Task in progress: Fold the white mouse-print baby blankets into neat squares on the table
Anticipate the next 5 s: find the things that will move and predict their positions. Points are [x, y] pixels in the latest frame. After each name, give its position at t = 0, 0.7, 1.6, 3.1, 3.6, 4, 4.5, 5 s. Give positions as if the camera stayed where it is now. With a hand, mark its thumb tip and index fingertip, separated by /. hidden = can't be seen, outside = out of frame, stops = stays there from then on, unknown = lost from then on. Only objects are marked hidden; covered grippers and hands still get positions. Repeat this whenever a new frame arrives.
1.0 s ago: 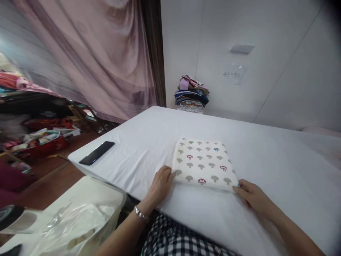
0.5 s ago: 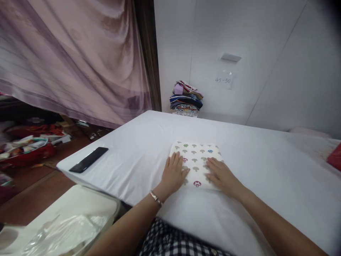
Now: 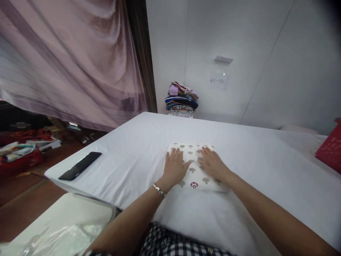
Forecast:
white mushroom-print baby blanket: [194, 164] [194, 165] [190, 165] [173, 165] [177, 167] [193, 164] [195, 163] [178, 160]
left hand: [188, 163]/[181, 154] [177, 155]/[172, 150] [171, 148]/[168, 152] [161, 151]/[157, 151] [164, 147]/[161, 147] [187, 137]/[184, 132] [175, 158]/[168, 157] [162, 152]/[160, 148]
right hand: [200, 161]/[200, 152] [213, 156]/[215, 151] [213, 163]/[213, 160] [218, 166]/[217, 161] [199, 158]/[202, 161] [218, 171]/[214, 171] [216, 167]/[214, 164] [192, 177]/[196, 169]

